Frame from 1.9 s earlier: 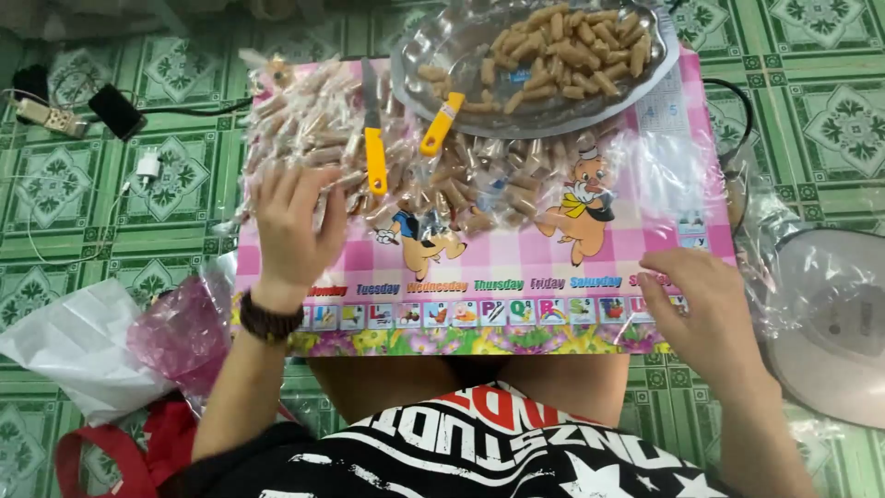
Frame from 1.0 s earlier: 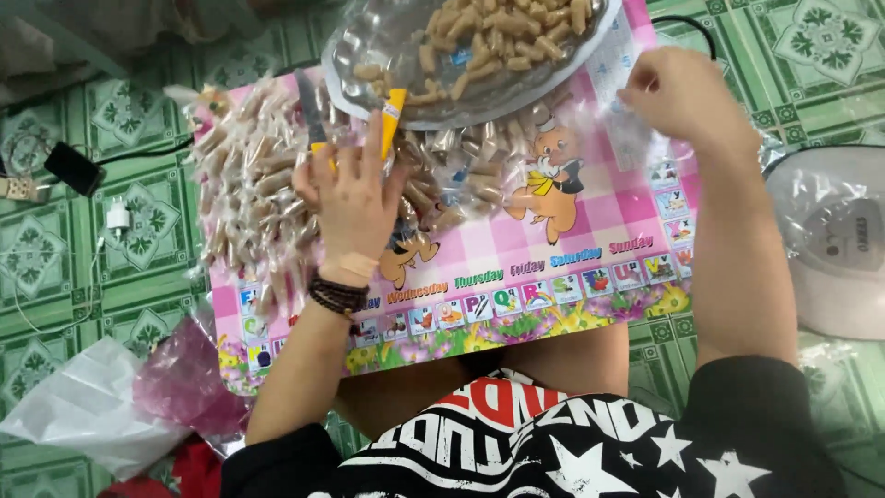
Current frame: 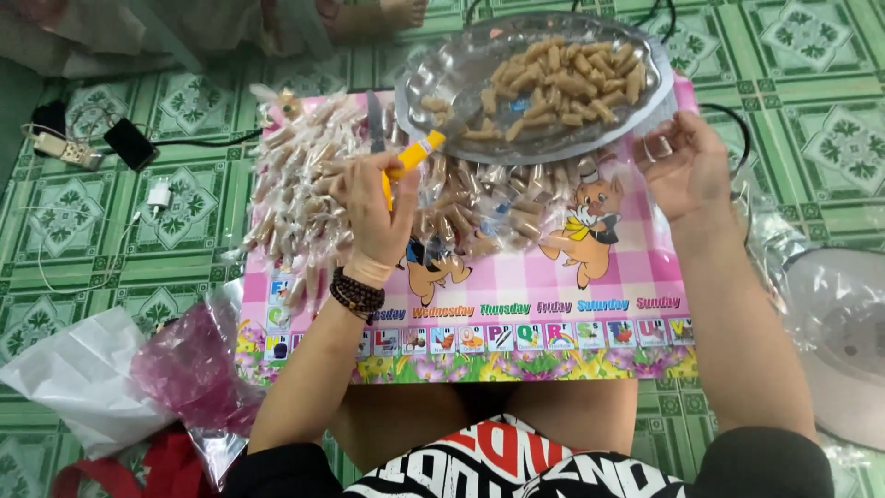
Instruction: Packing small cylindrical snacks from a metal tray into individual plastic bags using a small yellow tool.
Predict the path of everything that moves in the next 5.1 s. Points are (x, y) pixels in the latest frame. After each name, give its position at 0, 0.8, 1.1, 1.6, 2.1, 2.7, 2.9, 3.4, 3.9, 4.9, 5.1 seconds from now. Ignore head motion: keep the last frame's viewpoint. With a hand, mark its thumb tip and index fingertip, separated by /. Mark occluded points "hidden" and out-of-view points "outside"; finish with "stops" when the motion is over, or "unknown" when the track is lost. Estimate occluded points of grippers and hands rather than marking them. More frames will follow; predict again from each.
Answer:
yellow-handled knife: (440, 136) (425, 116) (386, 88) (421, 112) (432, 117) (431, 108) (433, 108) (433, 113) (419, 110) (424, 113) (426, 114)
clear plastic wrapper: (658, 145) (653, 118) (648, 121) (639, 119) (661, 132) (646, 145) (642, 143) (644, 147) (651, 147) (655, 139) (656, 141)
left hand: (413, 172)/(403, 162) (368, 159)/(345, 136) (350, 165)/(345, 148) (411, 146)/(396, 147) (422, 123)/(384, 133) (407, 119)/(386, 109) (413, 113)/(384, 114) (415, 115)/(380, 117) (400, 117)/(366, 122) (407, 120)/(372, 128) (405, 120)/(372, 129)
right hand: (686, 115)/(679, 118) (690, 126)/(664, 108) (686, 115)/(657, 104) (693, 126)/(652, 109) (714, 123)/(679, 111) (715, 135)/(672, 121) (705, 139)/(666, 127) (706, 138)/(660, 132) (697, 143)/(659, 136) (697, 134)/(653, 134) (699, 135)/(652, 137)

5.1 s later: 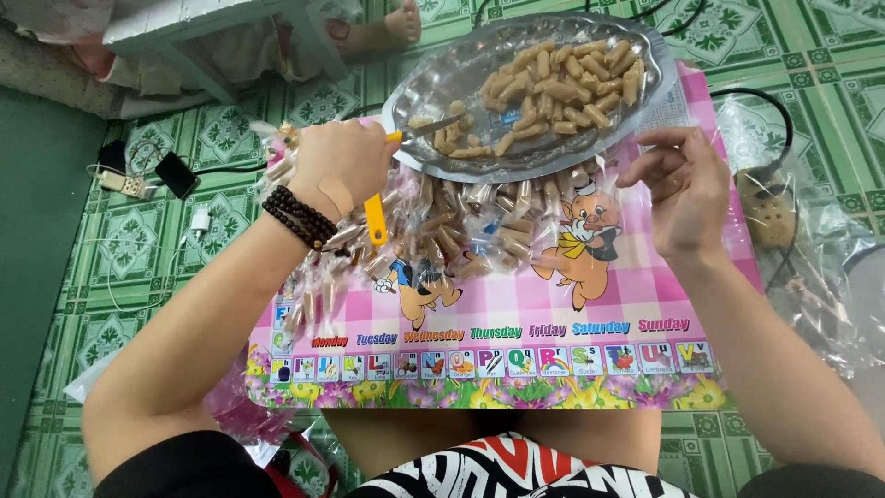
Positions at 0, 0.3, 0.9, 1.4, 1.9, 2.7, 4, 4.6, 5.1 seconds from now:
yellow-handled knife: (407, 134) (407, 138) (391, 133) (414, 142) (387, 149) (404, 142) (391, 118) (417, 116) (403, 124)
clear plastic wrapper: (650, 142) (651, 150) (651, 145) (653, 158) (659, 168) (660, 164) (652, 156) (645, 162) (632, 165)
left hand: (389, 142)/(359, 153) (393, 147)/(357, 163) (381, 135)/(346, 169) (404, 152)/(381, 175) (376, 151)/(348, 178) (390, 148)/(368, 172) (371, 127)/(343, 139) (386, 129)/(386, 148) (394, 133)/(370, 151)
right hand: (699, 132)/(646, 138) (695, 137)/(646, 141) (697, 133)/(647, 137) (706, 137)/(656, 116) (706, 128)/(663, 104) (706, 126)/(662, 108) (699, 126)/(659, 103) (695, 130)/(659, 110) (680, 138)/(637, 117)

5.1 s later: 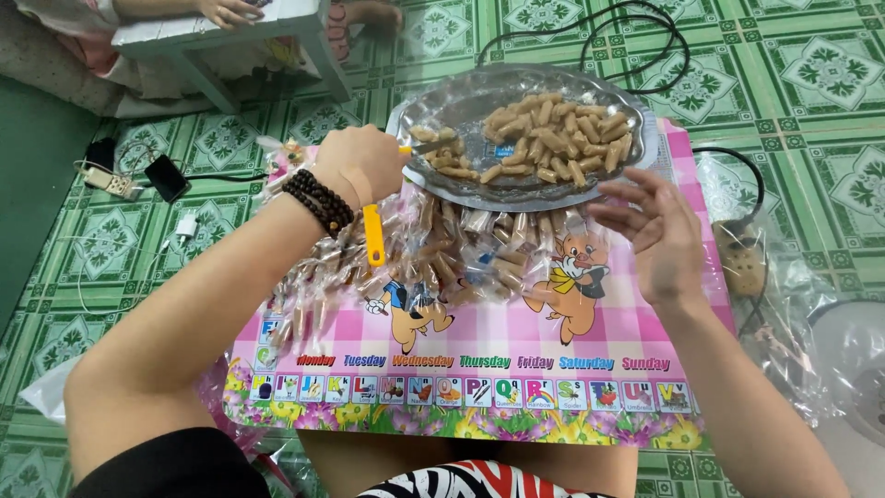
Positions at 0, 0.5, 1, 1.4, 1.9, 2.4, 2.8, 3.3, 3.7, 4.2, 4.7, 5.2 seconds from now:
yellow-handled knife: (413, 149) (408, 160) (447, 112) (463, 116) (472, 106) (514, 161) (519, 184) (453, 195) (443, 218) (429, 201) (440, 220) (448, 237)
left hand: (404, 158)/(378, 172) (376, 167)/(365, 172) (441, 150)/(420, 144) (445, 156)/(430, 143) (461, 150)/(444, 141) (499, 199)/(481, 193) (503, 208)/(493, 203) (436, 214)/(428, 209) (420, 232)/(414, 232) (406, 217)/(400, 216) (418, 228)/(419, 226) (393, 259)/(430, 228)
right hand: (669, 190)/(631, 168) (648, 189)/(611, 173) (651, 185)/(614, 176) (653, 187)/(613, 176) (656, 189)/(617, 176) (659, 190)/(618, 173) (657, 190)/(617, 175) stops

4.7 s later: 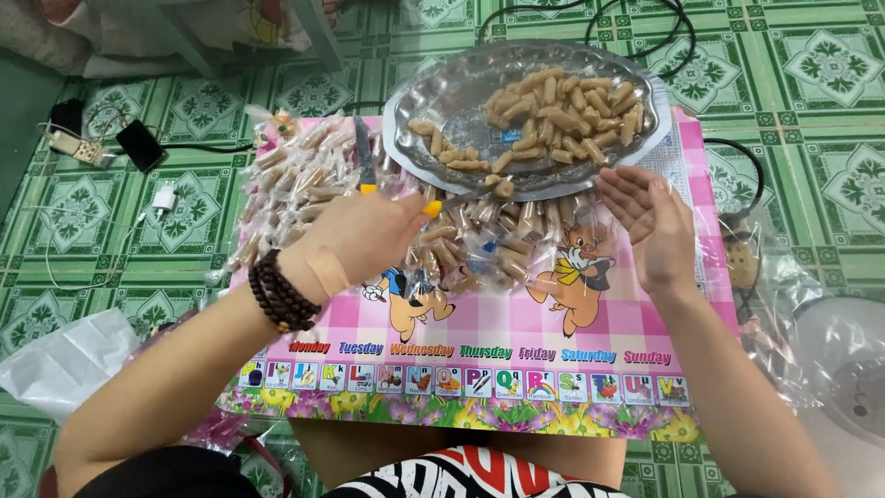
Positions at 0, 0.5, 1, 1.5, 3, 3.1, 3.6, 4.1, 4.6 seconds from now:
yellow-handled knife: (442, 205) (450, 223) (406, 171) (431, 188) (459, 193) (465, 194) (471, 182) (468, 165) (469, 172)
soft tan snack piece: (501, 185) (497, 184) (487, 166) (487, 166) (546, 188) (552, 189) (553, 159) (540, 159) (524, 163)
left hand: (420, 213)/(419, 210) (392, 244)/(432, 213) (390, 187)/(387, 187) (414, 196)/(397, 208) (440, 197)/(414, 196) (448, 193)/(423, 200) (452, 186)/(431, 197) (453, 170)/(435, 150) (434, 157)/(423, 144)
right hand: (660, 181)/(623, 167) (661, 179)/(622, 167) (660, 178)/(622, 166) (657, 179)/(619, 166) (663, 179)/(626, 162) (662, 179)/(622, 164) (673, 176)/(632, 161) (679, 174)/(644, 165) (683, 175)/(647, 160)

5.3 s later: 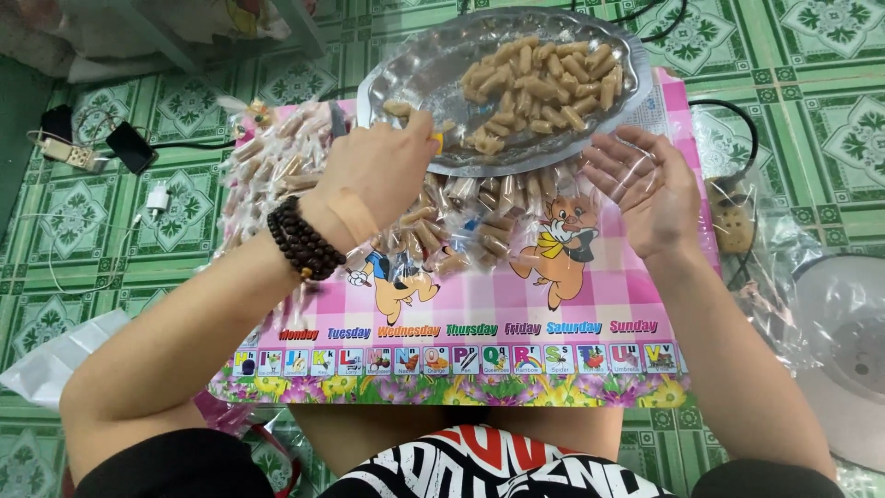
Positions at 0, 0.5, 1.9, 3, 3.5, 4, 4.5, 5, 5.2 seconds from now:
yellow-handled knife: (441, 140) (452, 159) (426, 173) (431, 165) (429, 156) (408, 157) (413, 166) (429, 164) (458, 178)
clear plastic wrapper: (621, 167) (616, 171) (608, 176) (606, 178) (606, 178) (607, 175) (618, 172) (594, 188) (570, 196)
soft tan snack piece: (485, 141) (490, 145) (485, 144) (495, 146) (485, 146) (482, 148) (488, 153) (526, 145) (573, 175)
left hand: (431, 146)/(409, 135) (443, 150)/(438, 154) (408, 171)/(411, 166) (414, 161)/(420, 161) (413, 150)/(417, 152) (389, 141)/(388, 154) (387, 156)/(401, 164) (401, 150)/(419, 160) (427, 161)/(450, 173)
right hand: (665, 136)/(627, 129) (663, 137)/(624, 130) (650, 139)/(607, 134) (648, 138)/(605, 135) (647, 136)/(605, 134) (648, 137)/(605, 134) (665, 136)/(623, 128) (641, 144)/(599, 141) (609, 152)/(566, 163)

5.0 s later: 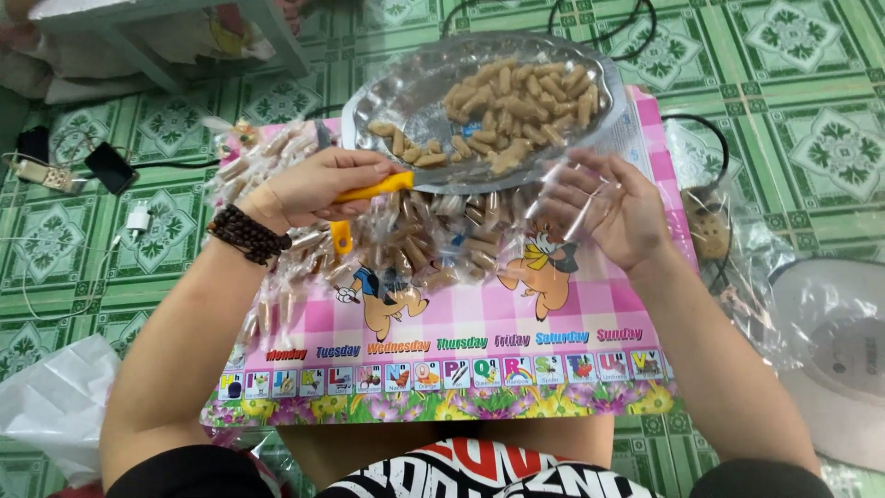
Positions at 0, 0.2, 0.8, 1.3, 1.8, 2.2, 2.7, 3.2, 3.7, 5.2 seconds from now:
yellow-handled knife: (416, 178) (445, 191) (459, 225) (450, 216) (458, 244) (442, 239) (450, 266) (446, 260) (446, 257) (420, 150)
clear plastic wrapper: (575, 198) (553, 206) (535, 230) (535, 228) (537, 240) (530, 243) (528, 247) (527, 246) (532, 244) (483, 244)
soft tan snack piece: (509, 158) (555, 185) (551, 224) (549, 229) (545, 237) (538, 240) (537, 250) (529, 248) (534, 240) (485, 243)
left hand: (389, 166)/(407, 175) (415, 176)/(437, 186) (423, 233)/(455, 207) (420, 228)/(438, 205) (424, 251)/(444, 234) (407, 229)/(426, 239) (418, 257)/(433, 264) (416, 251)/(432, 254) (412, 253)/(427, 254) (463, 253)/(462, 241)
right hand: (618, 155)/(578, 152) (588, 164)/(548, 174) (569, 188)/(521, 203) (573, 187)/(530, 199) (563, 193)/(518, 209) (559, 195)/(515, 209) (554, 198)/(512, 214) (548, 205)/(509, 225) (548, 202)/(513, 217) (516, 202)/(471, 206)

